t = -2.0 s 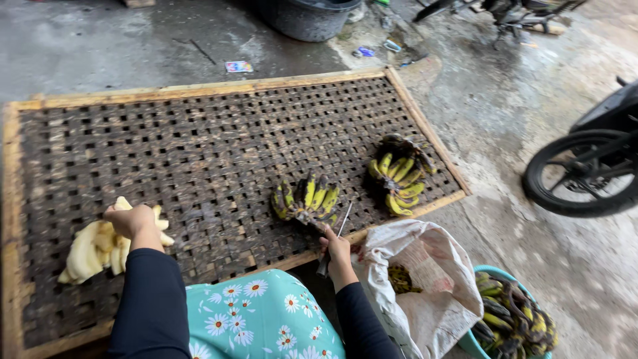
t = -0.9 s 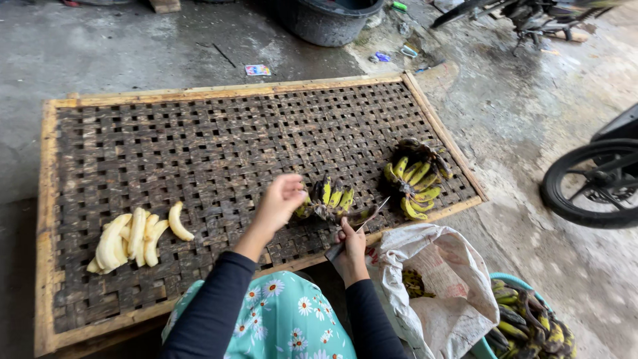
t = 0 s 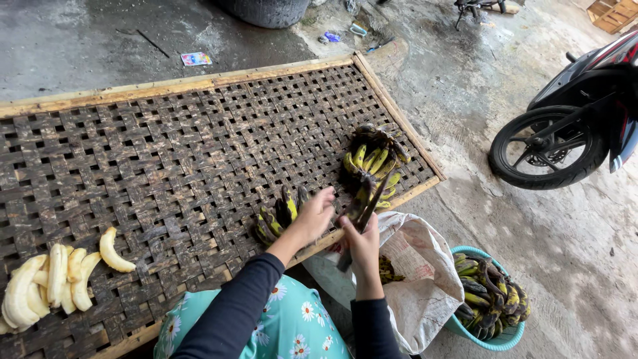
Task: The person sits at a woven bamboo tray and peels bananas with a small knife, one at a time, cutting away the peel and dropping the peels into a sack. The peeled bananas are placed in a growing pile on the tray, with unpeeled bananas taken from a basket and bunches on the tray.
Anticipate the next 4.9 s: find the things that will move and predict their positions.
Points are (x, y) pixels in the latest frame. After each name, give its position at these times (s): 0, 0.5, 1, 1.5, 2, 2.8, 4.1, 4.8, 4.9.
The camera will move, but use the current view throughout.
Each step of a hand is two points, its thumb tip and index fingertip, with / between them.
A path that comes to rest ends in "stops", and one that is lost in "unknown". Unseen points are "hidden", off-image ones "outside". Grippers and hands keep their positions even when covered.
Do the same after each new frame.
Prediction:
small kitchen knife: (365, 219) (418, 252) (402, 235) (408, 268) (407, 255) (374, 251) (371, 236) (427, 230) (415, 251)
small ripe banana: (357, 207) (377, 205) (394, 230) (402, 242) (385, 214) (366, 223) (369, 227) (369, 222) (365, 217)
left hand: (336, 208)/(334, 190) (389, 219)/(375, 202) (389, 234)/(403, 218) (394, 238)/(405, 228) (390, 225)/(395, 205) (358, 199)/(373, 217) (373, 212)/(378, 217) (367, 217)/(378, 212) (365, 216)/(374, 205)
right hand: (345, 220)/(354, 211) (410, 254)/(409, 234) (403, 257)/(419, 232) (417, 249)/(409, 242) (421, 250)/(400, 256) (378, 267)/(393, 231) (375, 250)/(385, 233) (430, 226)/(421, 234) (420, 240)/(415, 249)

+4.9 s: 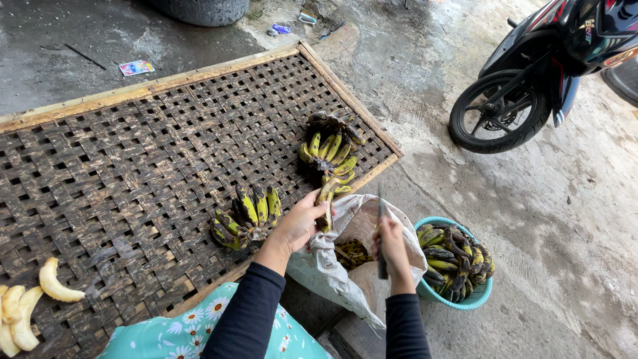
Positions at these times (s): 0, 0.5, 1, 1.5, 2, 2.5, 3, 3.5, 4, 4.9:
small kitchen knife: (381, 229) (396, 216) (396, 203) (389, 210) (402, 228) (389, 212) (396, 209) (391, 222) (452, 235) (372, 222)
small ripe banana: (326, 204) (357, 207) (360, 210) (355, 212) (319, 200) (345, 209) (340, 197) (363, 217) (346, 204) (339, 212)
left hand: (325, 203)/(333, 191) (361, 228)/(357, 201) (361, 230)/(361, 205) (356, 215)/(357, 208) (308, 188)/(314, 185) (357, 218)/(353, 203) (353, 211)/(354, 198) (356, 213)/(361, 208) (336, 204)/(345, 206) (339, 207)/(341, 207)
right hand: (384, 218)/(382, 228) (376, 219)/(376, 211) (375, 208)/(373, 202) (367, 214)/(367, 211) (381, 227)/(385, 226) (365, 220)/(371, 207) (382, 206)/(378, 205) (384, 212)/(376, 215) (433, 222)/(432, 221) (357, 229)/(357, 226)

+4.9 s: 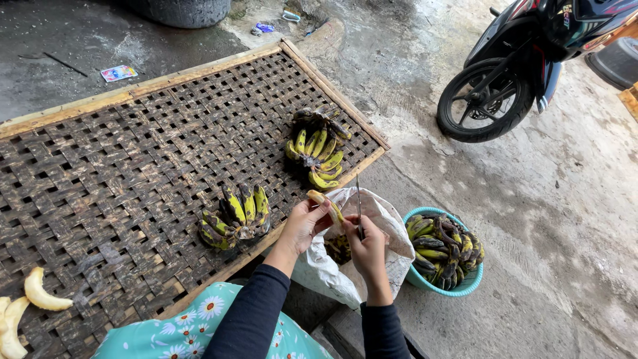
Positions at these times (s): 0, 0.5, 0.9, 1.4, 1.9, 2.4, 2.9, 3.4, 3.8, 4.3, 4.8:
small kitchen knife: (360, 214) (401, 206) (346, 238) (314, 249) (372, 196) (348, 180) (304, 247) (299, 235) (299, 237) (299, 233) (291, 205)
small ripe banana: (327, 206) (330, 210) (297, 204) (285, 203) (324, 202) (305, 210) (283, 208) (282, 209) (289, 214) stops
left hand: (327, 202)/(329, 202) (316, 196)/(332, 192) (285, 180)/(300, 175) (261, 178)/(284, 167) (273, 181)/(315, 174) (307, 185)/(318, 175) (267, 180)/(282, 173) (267, 182)/(283, 181) (270, 190)/(283, 188) (279, 190)/(292, 190) (282, 188)/(293, 185)
right hand: (345, 222)/(346, 219) (386, 213)/(388, 210) (346, 242)/(346, 218) (312, 247)/(311, 221) (348, 203)/(345, 198) (343, 199)/(341, 175) (313, 253)/(301, 230) (308, 252)/(302, 229) (302, 245)/(299, 221) (301, 237)/(299, 214) (296, 222)/(296, 196)

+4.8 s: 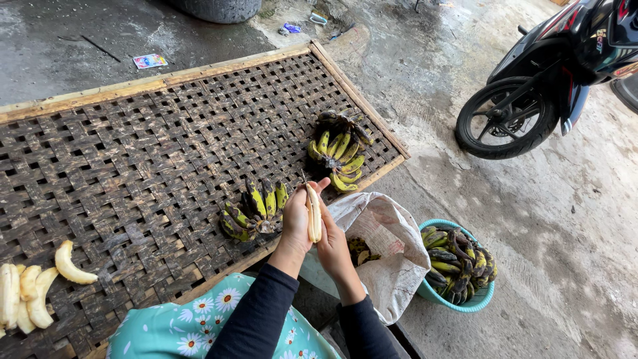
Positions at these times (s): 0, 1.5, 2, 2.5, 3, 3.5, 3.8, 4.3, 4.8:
small kitchen knife: (311, 204) (378, 240) (384, 252) (376, 254) (372, 249) (364, 207) (375, 207) (385, 234) (379, 247)
small ripe banana: (314, 213) (53, 273) stops
small ripe banana: hidden hidden (270, 191) (276, 192) (314, 178) (366, 206) (367, 210) (355, 202) (334, 192)
left hand: (303, 187)/(314, 185) (246, 201)/(226, 192) (267, 201)/(240, 192) (274, 201)/(267, 188) (322, 182)/(310, 168) (357, 213)/(359, 197) (360, 212)/(367, 199) (358, 204)/(360, 185) (332, 186)/(341, 191)
right hand: (315, 221)/(317, 196) (376, 252)/(388, 232) (383, 269)/(394, 250) (373, 270)/(385, 251) (368, 247)/(379, 225) (364, 225)/(384, 200) (376, 219)/(380, 209) (400, 221)/(376, 229) (379, 240)/(386, 241)

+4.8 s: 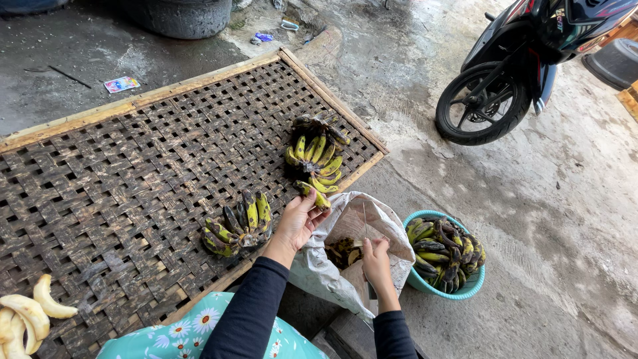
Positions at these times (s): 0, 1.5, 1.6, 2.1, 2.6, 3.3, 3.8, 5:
small kitchen knife: (367, 244) (373, 251) (366, 238) (368, 215) (348, 209) (380, 211) (354, 179) (344, 202)
small ripe banana: (314, 195) (319, 210) (322, 204) (329, 217) (331, 206) (320, 210) (327, 209) (316, 193)
left hand: (312, 190)/(321, 194) (324, 206)/(333, 205) (328, 206)/(332, 201) (328, 226)/(323, 206) (329, 206)/(329, 193) (326, 204)/(331, 191) (331, 206)/(331, 193) (321, 194)/(309, 168)
right hand: (366, 238)/(373, 238) (373, 228)/(371, 211) (360, 229)/(364, 210) (346, 227)/(351, 213) (338, 226)/(337, 221) (367, 211)/(370, 206) (340, 193)/(338, 192) (338, 210)/(339, 209)

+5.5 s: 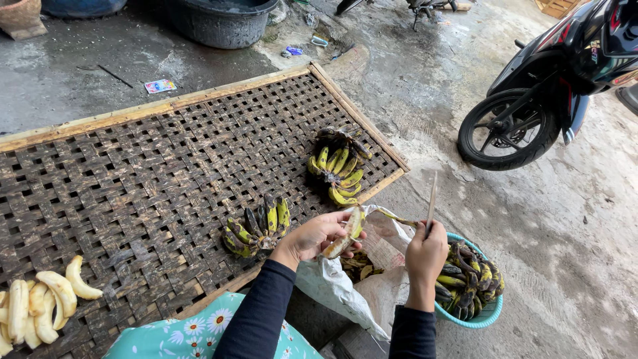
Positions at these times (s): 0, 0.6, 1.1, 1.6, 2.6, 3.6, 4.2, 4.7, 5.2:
small kitchen knife: (431, 207) (390, 202) (425, 243) (335, 231) (394, 232) (343, 230) (396, 249) (378, 211) (411, 221)
small ripe banana: (347, 232) (359, 220) (320, 196) (331, 207) (344, 221) (345, 220) (338, 213) (345, 216) (335, 210)
left hand: (345, 230)/(362, 216) (359, 229)/(359, 215) (313, 191)/(314, 181) (321, 193)/(334, 191) (341, 208)/(351, 197) (343, 208)/(351, 198) (328, 202)/(339, 185) (338, 205)/(345, 189) (327, 197)/(333, 184)
right hand: (421, 225)/(421, 225) (372, 214)/(371, 212) (408, 229)/(410, 227) (343, 249)/(351, 215) (386, 232)/(387, 207) (354, 247)/(353, 215) (397, 239)/(392, 224) (358, 219)/(358, 212) (384, 227)/(390, 228)

